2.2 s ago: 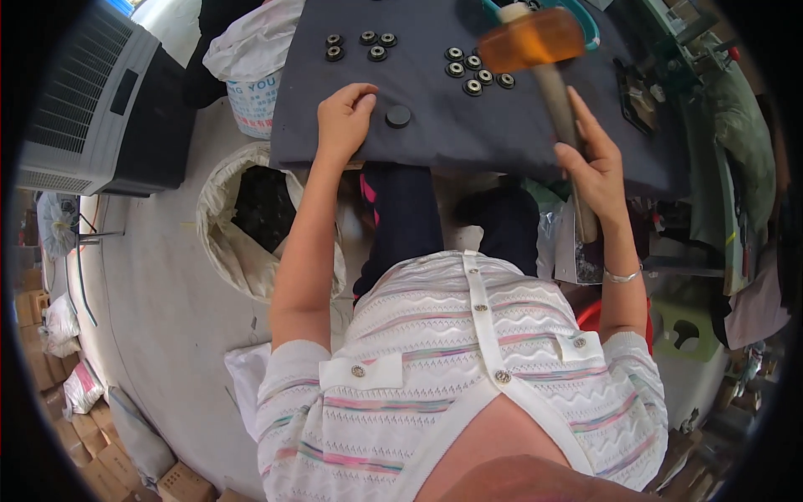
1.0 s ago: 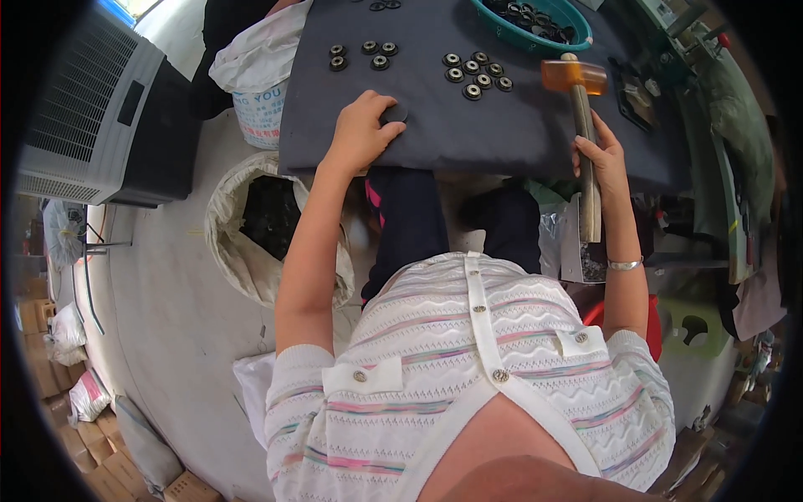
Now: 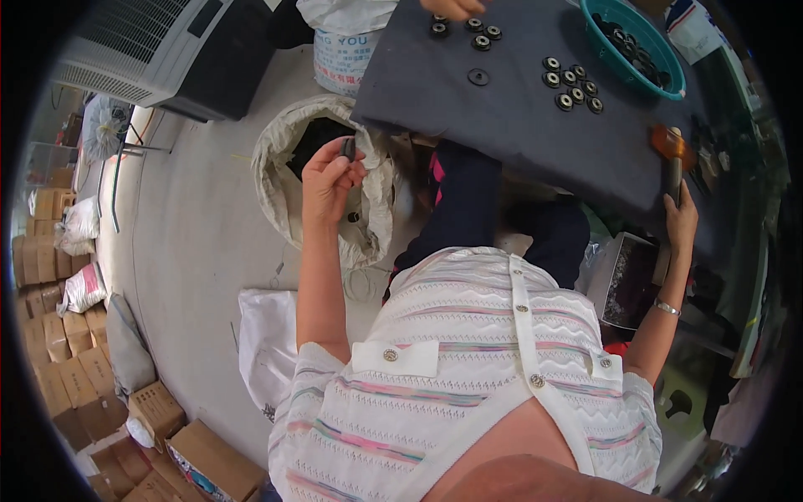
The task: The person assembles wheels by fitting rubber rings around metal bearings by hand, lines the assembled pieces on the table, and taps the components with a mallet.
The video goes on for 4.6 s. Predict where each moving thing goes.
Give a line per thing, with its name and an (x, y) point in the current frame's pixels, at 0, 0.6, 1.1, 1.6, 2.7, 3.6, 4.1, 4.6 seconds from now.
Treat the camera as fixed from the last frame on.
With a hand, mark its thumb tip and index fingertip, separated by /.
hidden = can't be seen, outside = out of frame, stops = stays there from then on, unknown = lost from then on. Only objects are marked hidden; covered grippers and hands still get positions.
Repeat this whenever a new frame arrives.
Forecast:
orange-headed mallet with wooden handle: (674, 176) (666, 192) stops
black capped wheel: (349, 148) (450, 158) (464, 171) hidden hidden hidden hidden hidden
black plastic wheel cap: (478, 77) (478, 77) (478, 77) (478, 77) (529, 108) (771, 273) hidden hidden
left hand: (340, 159)/(343, 141) (441, 167)/(453, 154) (460, 175)/(463, 169) (310, 158)/(326, 157) (511, 109)/(512, 103) (522, 120)/(525, 118) (525, 124)/(526, 122) (524, 117)/(526, 112)
right hand: (668, 192)/(681, 174) (525, 195)/(529, 146) (488, 171)/(493, 180) (556, 142)/(561, 147) (537, 120)/(537, 108) (772, 271)/(771, 269) (764, 307)/(762, 310) (700, 252)/(704, 246)

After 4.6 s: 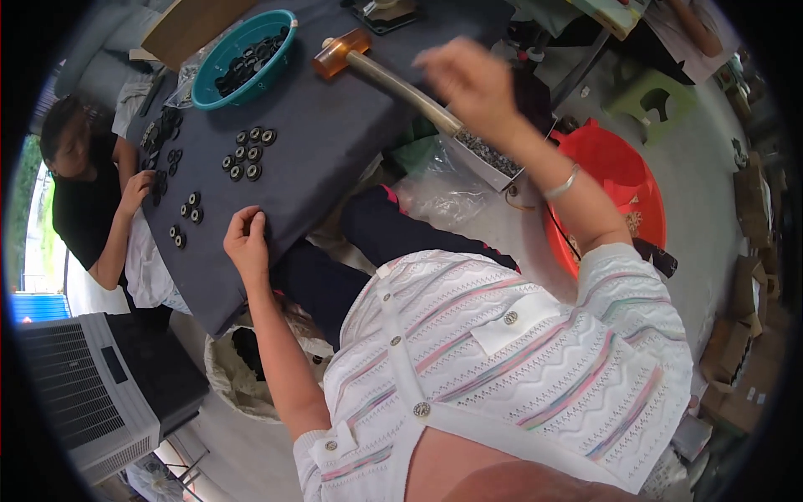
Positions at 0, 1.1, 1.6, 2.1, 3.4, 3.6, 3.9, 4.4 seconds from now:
clear plastic bag: (439, 188) (439, 188) (439, 188) (439, 188) (506, 134) (520, 113) (503, 55) (491, 85)
right hand: (429, 70)/(423, 63) (335, 205)/(346, 206) (429, 208)/(435, 209) (484, 227)/(487, 224) (509, 122)/(505, 101) (536, 95)/(527, 70) (530, 54)/(517, 29) (528, 49)/(516, 32)

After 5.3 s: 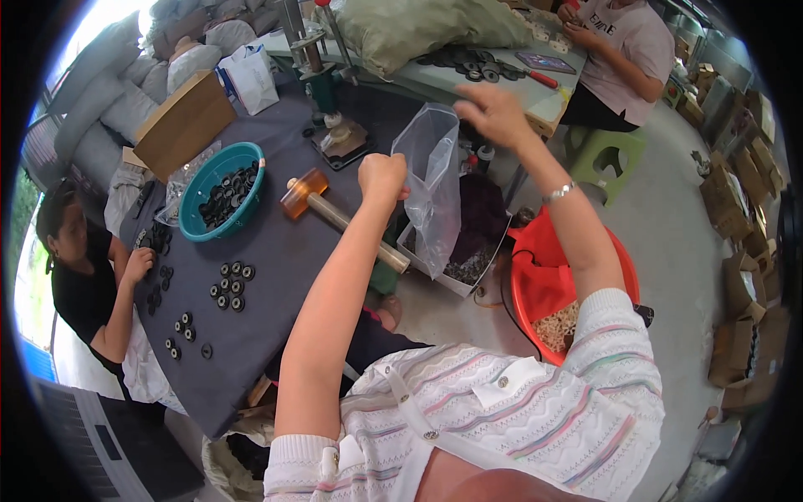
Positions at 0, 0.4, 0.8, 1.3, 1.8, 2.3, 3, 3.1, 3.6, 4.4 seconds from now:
clear plastic bag: (430, 186) (424, 199) (433, 193) (431, 214) (425, 230) (440, 233) (436, 222) (435, 224) (410, 220) (398, 223)
left hand: (392, 158)/(398, 174) (396, 172)/(386, 168) (379, 180)/(382, 184) (395, 182)/(395, 185) (375, 188)/(374, 189) (388, 201)/(384, 205) (377, 198)/(382, 212) (375, 201)/(379, 214) (346, 236)/(342, 250) (342, 242)/(338, 253)
right hand: (454, 111)/(457, 91) (458, 155)/(446, 152) (456, 155)/(434, 154) (457, 196)/(451, 189) (485, 210)/(484, 207) (483, 183)/(461, 176) (441, 128)/(440, 109) (436, 120)/(439, 97) (379, 62)/(409, 20) (360, 30)/(372, 3)

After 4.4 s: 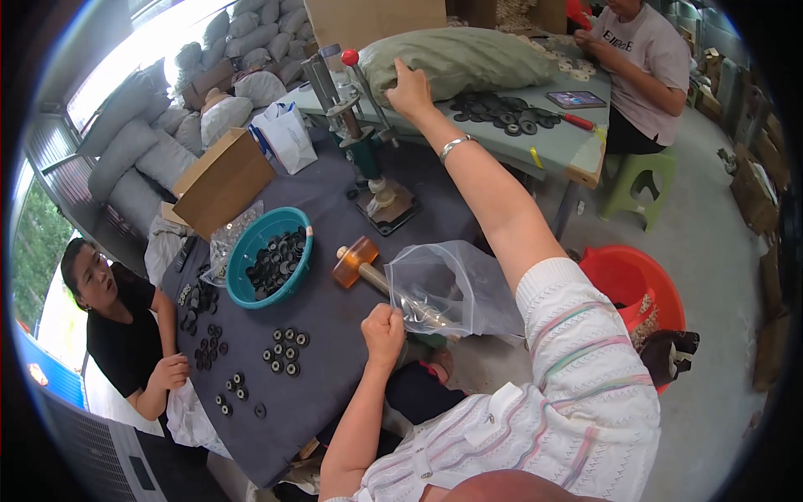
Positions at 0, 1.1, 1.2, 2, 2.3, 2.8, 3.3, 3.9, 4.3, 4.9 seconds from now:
black plastic wheel cap: (260, 410) (260, 410) (260, 410) (260, 410) (260, 410) (264, 406) (276, 422) (313, 417) (445, 178) hidden
clear plastic bag: (449, 289) (440, 307) (441, 307) (513, 286) (505, 292) stops
left hand: (395, 309)/(392, 319) (402, 303)/(397, 313) (405, 304)/(400, 313) (353, 411)/(356, 407) (279, 444)/(278, 441) (269, 408)/(257, 404) (283, 428)/(276, 414) (321, 421)/(307, 412) (294, 404)/(293, 401) (293, 410)/(292, 406)
right hand: (390, 89)/(398, 59) (442, 304)/(448, 254) (445, 304)/(448, 262) (505, 306)/(499, 287) (488, 329)/(490, 319) (394, 379)/(382, 368) (320, 414)/(296, 401) (323, 413)/(299, 394) (451, 184)/(447, 164) (514, 103)/(511, 93)

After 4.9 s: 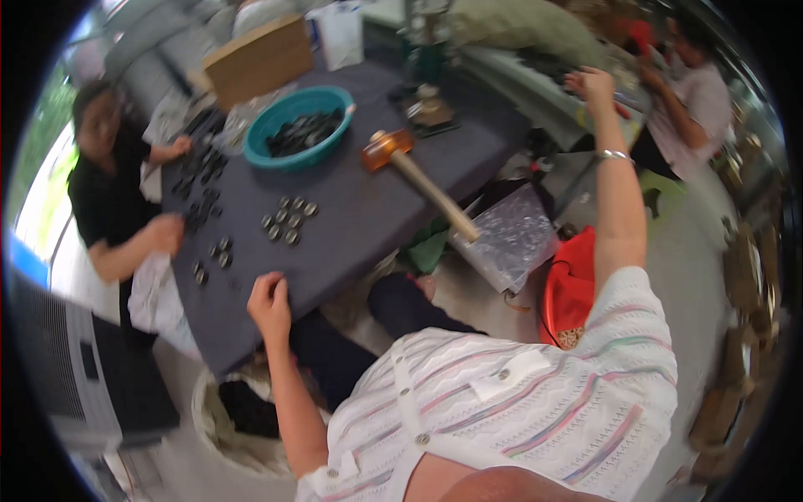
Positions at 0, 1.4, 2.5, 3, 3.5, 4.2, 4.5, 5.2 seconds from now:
left hand: (282, 279)/(282, 275) (369, 254)/(361, 230) (331, 235)/(329, 227) (332, 236)/(329, 227) (333, 237)/(331, 228) (332, 238)/(330, 230) (340, 235)/(333, 222) (230, 278)/(223, 270)
right hand: (582, 74)/(581, 67) (376, 237)/(365, 230) (527, 75)/(529, 73) (579, 78)/(600, 81) (547, 72)/(575, 70) (573, 77)/(593, 86) (570, 66)/(576, 75) (398, 182)/(397, 167)

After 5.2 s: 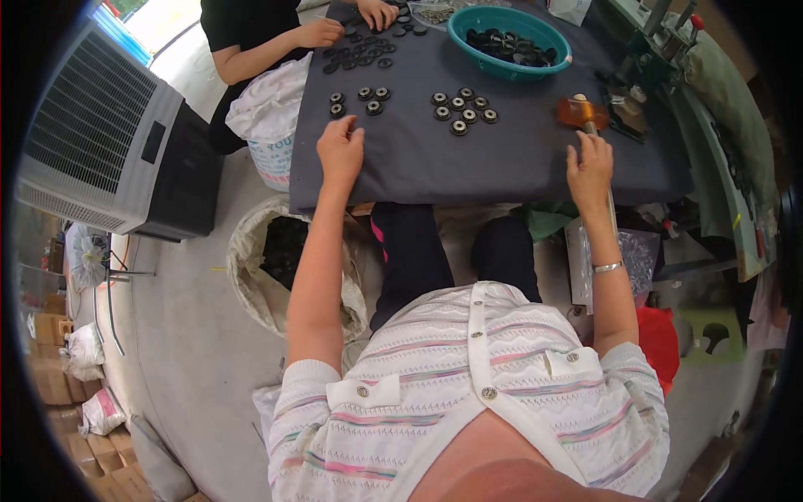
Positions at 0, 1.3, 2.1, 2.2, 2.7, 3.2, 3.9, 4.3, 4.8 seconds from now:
black wheel with metal bearing: (442, 113) (444, 126) (444, 124) (442, 130) (451, 186) (461, 204) (452, 255) (412, 250) hidden
black plastic wheel cap: hidden hidden (520, 135) (527, 136) (464, 194) (466, 214) (454, 264) (417, 249) hidden
left hand: (361, 129)/(358, 119) (448, 128)/(437, 121) (446, 129)/(436, 127) (446, 136)/(437, 139) (444, 189)/(459, 188) (463, 220)/(471, 207) (459, 268)/(448, 263) (419, 260)/(408, 261) (271, 252)/(269, 257)
right hand: (572, 147)/(580, 133) (514, 53)/(514, 46) (520, 139)/(527, 130) (520, 139)/(527, 132) (470, 196)/(467, 184) (475, 218)/(476, 201) (463, 268)/(458, 247) (428, 253)/(422, 242) (514, 52)/(514, 46)

